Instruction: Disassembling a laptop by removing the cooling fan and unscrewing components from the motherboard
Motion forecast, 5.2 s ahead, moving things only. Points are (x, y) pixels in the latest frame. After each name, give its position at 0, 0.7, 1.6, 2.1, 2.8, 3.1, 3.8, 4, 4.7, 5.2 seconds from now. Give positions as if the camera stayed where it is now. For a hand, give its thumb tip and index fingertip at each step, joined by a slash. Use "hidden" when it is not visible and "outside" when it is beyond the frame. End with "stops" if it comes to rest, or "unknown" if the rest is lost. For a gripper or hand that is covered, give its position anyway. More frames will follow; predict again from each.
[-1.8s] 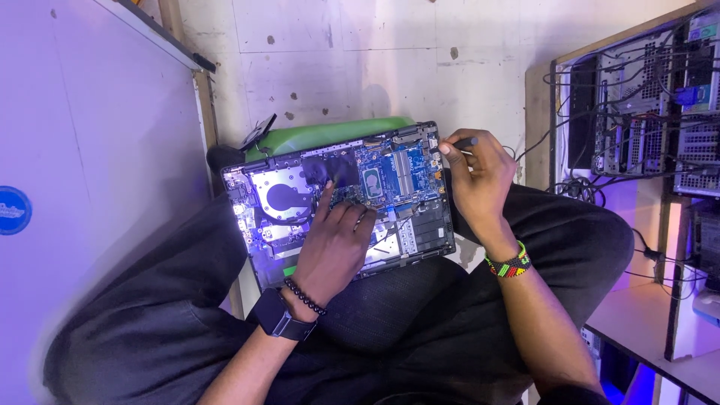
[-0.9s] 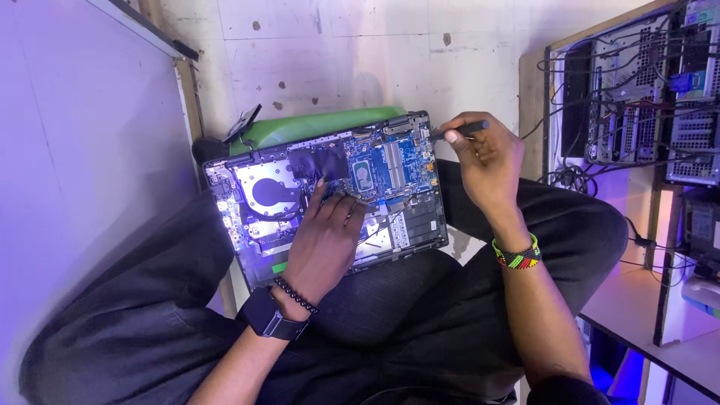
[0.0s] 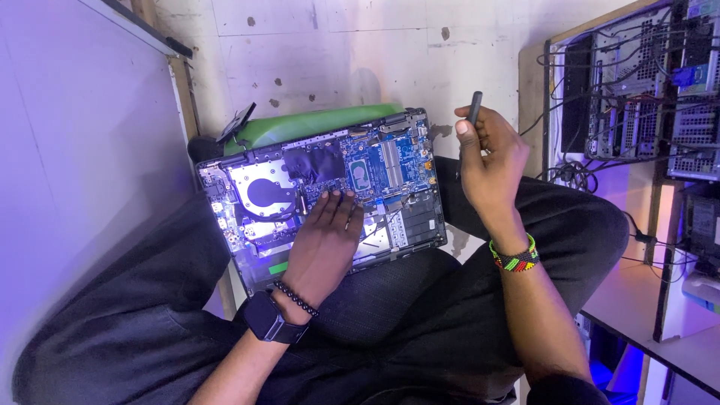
dark gray precision screwdriver: (470, 121) (467, 123) (460, 125) (456, 131) (461, 166) (453, 163) (444, 163) (448, 156) (455, 157) (458, 154)
left hand: (348, 235)/(360, 209) (349, 234)/(360, 209) (374, 261)/(385, 246) (373, 260)/(384, 246) (376, 261)/(389, 241) (382, 265)/(396, 247) (390, 281)/(404, 267) (392, 287)/(404, 273) (389, 291)/(394, 281) (384, 297)/(391, 291)
right hand: (464, 119)/(458, 113) (460, 120)/(455, 115) (453, 121)/(448, 117) (443, 131)/(448, 120) (453, 170)/(458, 162) (442, 168)/(448, 160) (427, 169)/(434, 159) (430, 162)/(438, 154) (439, 148)/(452, 144) (447, 145)/(454, 146)

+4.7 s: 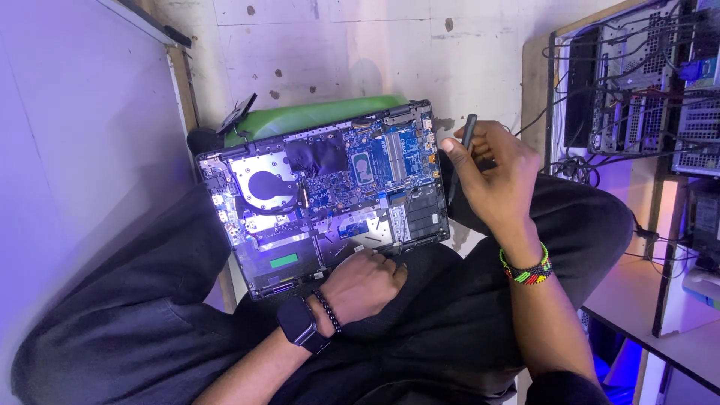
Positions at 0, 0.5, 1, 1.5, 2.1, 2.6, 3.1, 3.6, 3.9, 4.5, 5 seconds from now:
dark gray precision screwdriver: (462, 150) (465, 147) (462, 145) (449, 157) (396, 166) (342, 230) (270, 185) (245, 184) (215, 240) (223, 115) (227, 120)
black screwdriver bit case: hidden hidden hidden hidden hidden outside outside outside outside (309, 272) (284, 217)
left hand: (392, 284)/(397, 274) (386, 291)/(393, 284) (389, 289)/(396, 284) (371, 242)/(382, 219) (354, 230)/(362, 215) (328, 257)/(339, 261) (291, 200)/(288, 192) (241, 210)/(275, 202) (208, 233)/(268, 251) (211, 214)/(296, 209) (247, 225)/(284, 251)
right hand: (446, 140)/(459, 136) (454, 138)/(461, 138) (449, 138)/(458, 137) (448, 149)/(455, 132) (393, 165)/(409, 146) (340, 230)/(347, 210) unknown

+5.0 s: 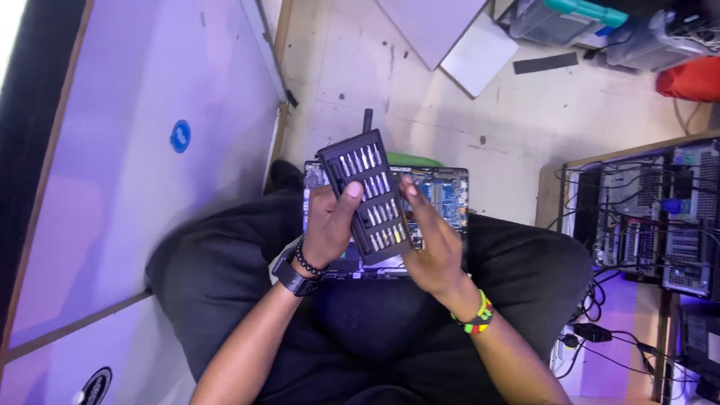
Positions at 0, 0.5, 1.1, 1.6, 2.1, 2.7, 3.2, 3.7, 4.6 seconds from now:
dark gray precision screwdriver: (368, 124) (362, 132) (368, 136) (370, 137) (366, 137) (367, 139) (367, 140) (368, 141) (374, 145)
black screwdriver bit case: (368, 197) (372, 204) (369, 207) (369, 205) (369, 207) (370, 210) (369, 211) (371, 211) (372, 216)
left hand: (355, 185)/(364, 216) (359, 200)/(356, 223) (353, 203)/(350, 231) (351, 201)/(351, 229) (353, 204)/(352, 227) (356, 211)/(358, 224) (355, 210)/(357, 225) (356, 213)/(356, 227) (348, 217)/(348, 237)
right hand: (403, 222)/(407, 193) (420, 227)/(403, 211) (406, 242)/(395, 231) (392, 249)/(389, 229) (381, 260)/(395, 224) (379, 260)/(394, 225) (378, 260)/(394, 226) stops

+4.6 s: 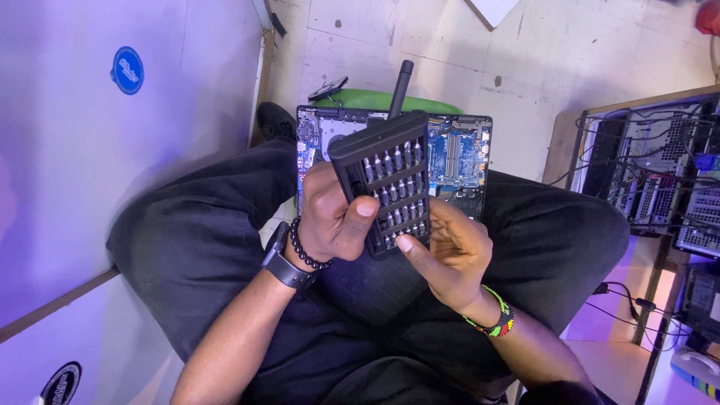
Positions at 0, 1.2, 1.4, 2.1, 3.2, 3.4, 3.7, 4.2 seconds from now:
dark gray precision screwdriver: (399, 93) (402, 108) (402, 107) (402, 112) stops
black screwdriver bit case: (388, 186) (392, 195) (392, 195) (396, 196) stops
left hand: (365, 195)/(361, 215) (363, 221)/(378, 210) (359, 222)/(380, 208) (369, 223)/(378, 212) (370, 225)/(385, 207) stops

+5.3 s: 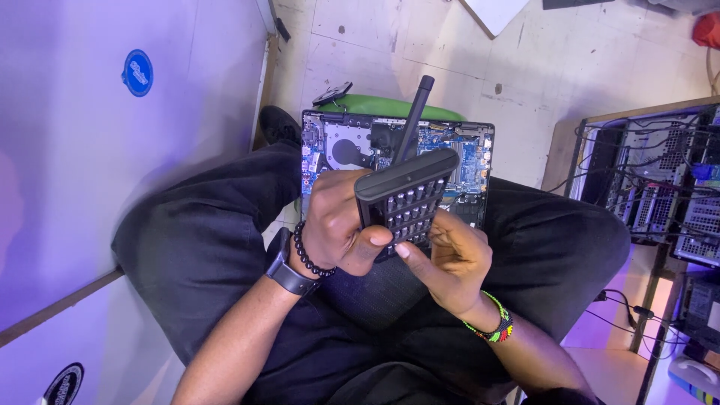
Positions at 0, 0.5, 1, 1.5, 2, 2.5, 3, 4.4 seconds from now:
dark gray precision screwdriver: (413, 121) (414, 117) (416, 113) (416, 110) (422, 118) (401, 117) (402, 111) (416, 112)
black screwdriver bit case: (407, 205) (405, 201) (404, 201) (403, 197) (413, 199) (414, 185) (409, 182) (414, 179)
left hand: (380, 235)/(390, 216) (379, 217)/(374, 223) (375, 205)/(366, 229) (376, 195)/(368, 225) (393, 194)/(374, 230) (407, 184)/(372, 217) (392, 174)/(374, 216) (409, 160)/(384, 197)
right hand: (402, 246)/(416, 214) (404, 247)/(415, 219) (402, 252)/(415, 224) (403, 256)/(418, 223) (430, 235)/(430, 212) (424, 211)/(436, 204) (425, 207)/(427, 201) (426, 199)/(429, 202)

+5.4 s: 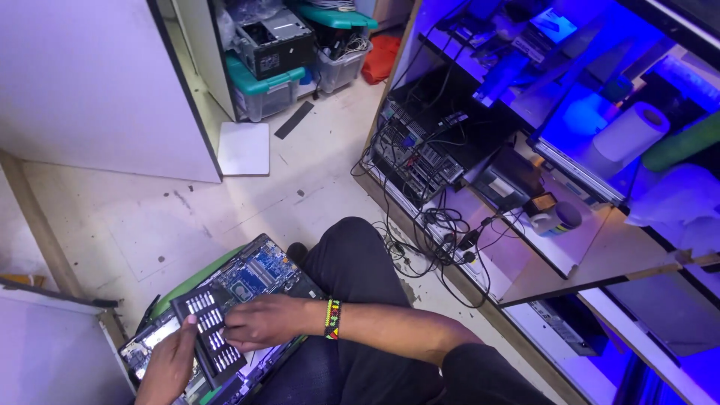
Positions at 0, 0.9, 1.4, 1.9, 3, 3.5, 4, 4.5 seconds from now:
black screwdriver bit case: (212, 335) (221, 330) (215, 327) (214, 325) (204, 323) (205, 322) (201, 320) (196, 318)
left hand: (193, 315)/(203, 357) (203, 313)/(217, 330) (199, 318)/(199, 351) (201, 313)/(206, 346) (194, 314)/(197, 338) (193, 315)/(202, 335) (182, 313)/(201, 335) (178, 312)/(196, 332)
right hand: (233, 344)/(227, 335) (232, 342)/(235, 339) (238, 336)/(241, 333) (234, 333)/(235, 328) (227, 325)/(224, 323) (220, 323)/(218, 321) (219, 314)/(219, 315) (215, 312)/(211, 317)

